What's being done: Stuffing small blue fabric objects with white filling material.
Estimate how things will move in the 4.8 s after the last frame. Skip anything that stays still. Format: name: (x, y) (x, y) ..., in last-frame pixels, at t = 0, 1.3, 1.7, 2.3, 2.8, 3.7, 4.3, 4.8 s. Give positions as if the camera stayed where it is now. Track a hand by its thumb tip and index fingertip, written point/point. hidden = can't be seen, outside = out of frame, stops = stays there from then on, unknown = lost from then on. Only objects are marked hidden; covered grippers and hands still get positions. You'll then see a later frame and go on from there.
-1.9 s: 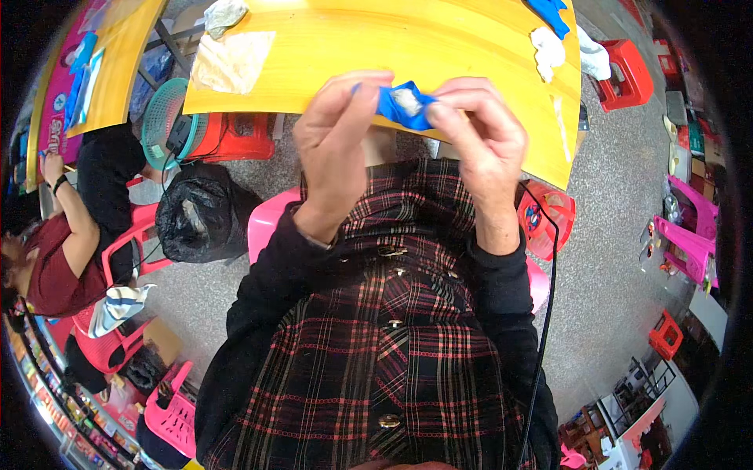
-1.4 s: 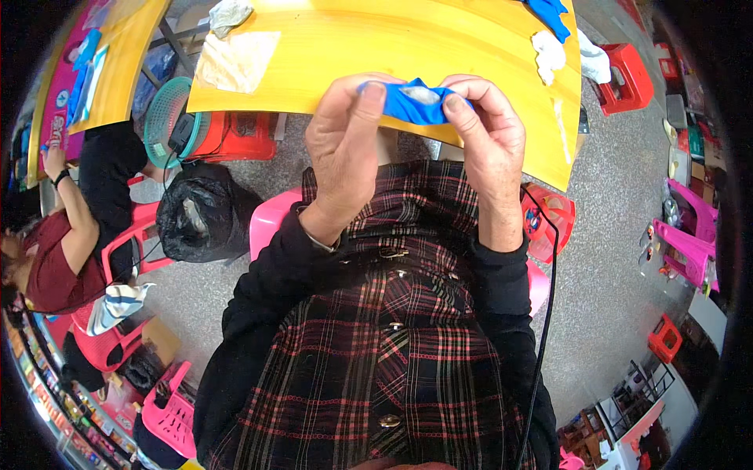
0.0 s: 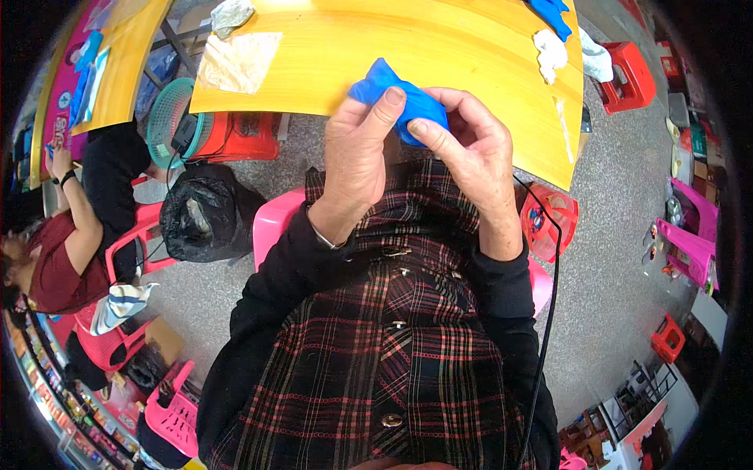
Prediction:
blue fabric fish-shaped pouch: (402, 102) (412, 116) (412, 119) (415, 121) (419, 124) (417, 127) (409, 129) (426, 152)
left hand: (389, 90)/(398, 82) (389, 112)/(394, 94) (392, 110)/(398, 95) (399, 128)/(395, 108) (384, 119)/(400, 106) (390, 123)/(389, 92) (401, 128)/(407, 102) (428, 153)/(430, 129)
right hand: (413, 128)/(423, 96) (446, 116)/(451, 91) (443, 122)/(443, 106) (438, 126)/(442, 104) (444, 125)/(447, 106) (426, 139)/(436, 124) (415, 168)/(417, 120) (432, 134)/(435, 106)

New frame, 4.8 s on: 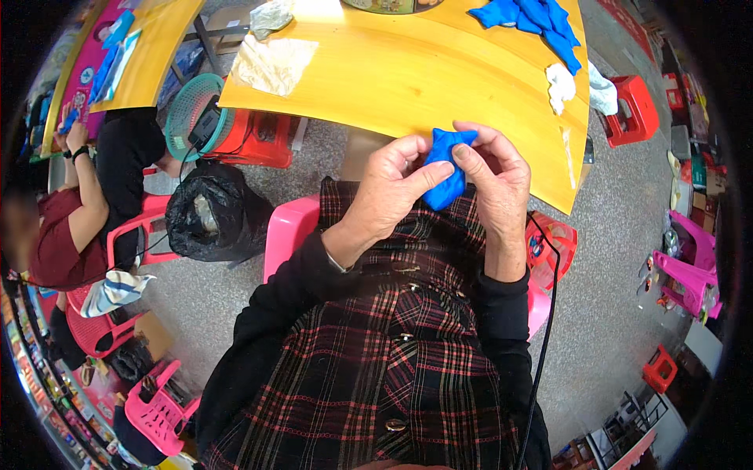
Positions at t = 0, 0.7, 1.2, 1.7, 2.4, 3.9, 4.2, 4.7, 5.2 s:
blue fabric fish-shaped pouch: (446, 168) (444, 167) (455, 134) (459, 118) (435, 108) (436, 105) (454, 107) (454, 97) (474, 105)
left hand: (448, 168)/(451, 147) (421, 148)/(425, 133) (427, 111)/(431, 102) (409, 100)/(419, 83) (419, 105)/(420, 88) (425, 83)/(426, 84) (444, 88)/(449, 81) (424, 77)/(428, 65) (379, 60)/(401, 64)
right hand: (453, 151)/(458, 127) (457, 127)/(454, 123) (466, 126)/(453, 127) (481, 107)/(463, 115) (454, 135)/(461, 121) (430, 145)/(443, 130) (458, 128)/(459, 121) (446, 129)/(467, 101) (491, 128)/(499, 97)

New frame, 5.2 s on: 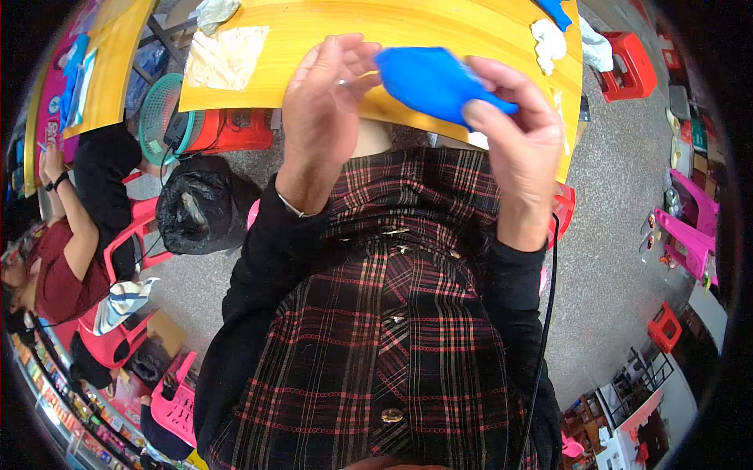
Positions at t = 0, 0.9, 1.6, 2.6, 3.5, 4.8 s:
blue fabric fish-shaped pouch: (438, 85) (427, 75) (483, 11) outside stops
small clear plastic bag of filling: (216, 12) (216, 12) (216, 12) (216, 12) outside (419, 55)
left hand: (329, 40)/(358, 38) (409, 84)/(406, 58) (366, 42)/(381, 47) (217, 61)/(219, 59) (168, 3)/outside (375, 33)/(354, 11)
right hand: (465, 104)/(473, 64) (449, 85)/(459, 50) (503, 21)/(503, 12) outside outside (442, 74)/(441, 66)

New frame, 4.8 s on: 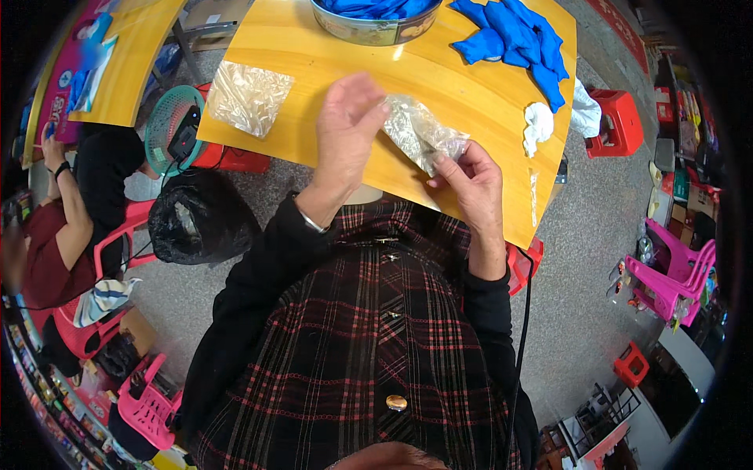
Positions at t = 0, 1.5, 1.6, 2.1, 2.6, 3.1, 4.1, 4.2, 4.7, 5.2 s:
small clear plastic bag of filling: (421, 133) (435, 143) (437, 141) (426, 142) (427, 138) (427, 129) (455, 127) (454, 123) (457, 116) (449, 127)
left hand: (388, 110)/(373, 81) (413, 122)/(409, 111) (415, 118)/(410, 106) (410, 110)/(405, 101) (414, 110)/(408, 99) (413, 106)/(410, 83) (426, 100)/(422, 92) (425, 96)/(419, 91) (448, 156)/(452, 142) (430, 98)/(435, 99)
right hand: (437, 156)/(438, 145) (454, 116)/(452, 109) (459, 112)/(458, 105) (439, 128)/(438, 114) (437, 116)/(432, 108) (472, 108)/(472, 105) (474, 117)/(483, 105) (482, 117)/(490, 107) (488, 137)/(487, 123) (475, 138)/(482, 115)

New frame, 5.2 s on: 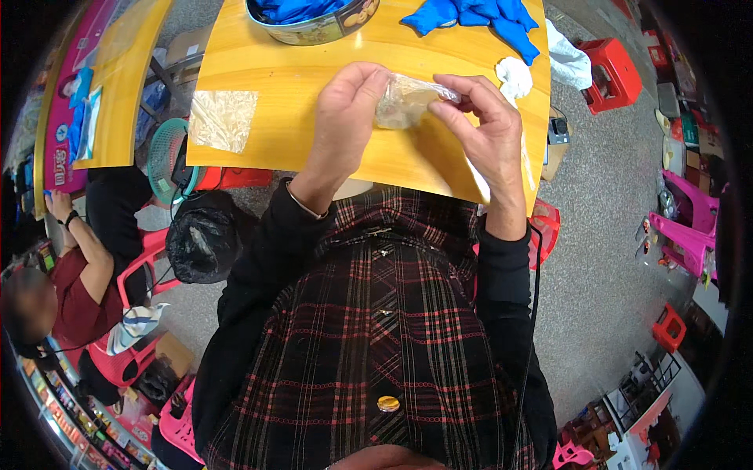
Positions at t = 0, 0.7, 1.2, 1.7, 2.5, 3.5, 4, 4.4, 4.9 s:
small clear plastic bag of filling: (408, 101) (422, 105) (421, 134) (412, 116) (410, 139) (412, 140) (412, 136) (413, 138) (406, 131)
left hand: (381, 77)/(388, 77) (396, 92)/(406, 88) (405, 106)/(416, 100) (373, 100)/(383, 88) (395, 119)/(399, 103) (390, 122)/(377, 99) (391, 153)/(391, 118) (402, 175)/(401, 129) (401, 171)/(400, 123)
right hand: (438, 106)/(440, 80) (469, 78)/(462, 74) (438, 101)/(436, 88) (457, 95)/(456, 87) (418, 116)/(416, 107) (423, 113)/(425, 103) (433, 116)/(433, 95) (426, 120)/(426, 99) (363, 30)/(364, 18)

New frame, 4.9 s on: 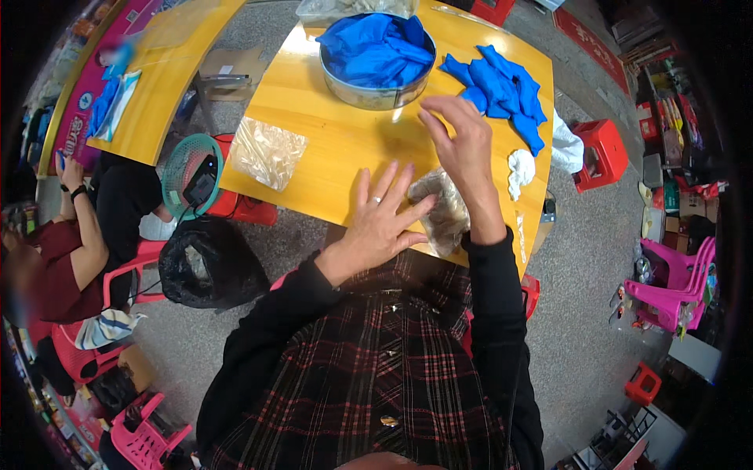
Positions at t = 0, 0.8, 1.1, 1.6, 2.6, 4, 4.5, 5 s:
small clear plastic bag of filling: (440, 210) (459, 203) stops
blue fabric fish-shaped pouch: hidden (399, 51) (390, 146) (397, 184) (395, 188) (390, 203) stops
left hand: (423, 241)/(432, 201) (377, 188)/(378, 169) (395, 171)/(377, 155) (395, 187)/(388, 184) (390, 206)/(382, 198) (387, 199)/(387, 197) stops
right hand: (423, 116)/(426, 105) (411, 57)/(406, 57) (400, 147)/(403, 142) (410, 183)/(414, 177) (406, 198)/(404, 193) (402, 200)/(406, 187) (401, 206)/(403, 193) (404, 202)/(408, 189)

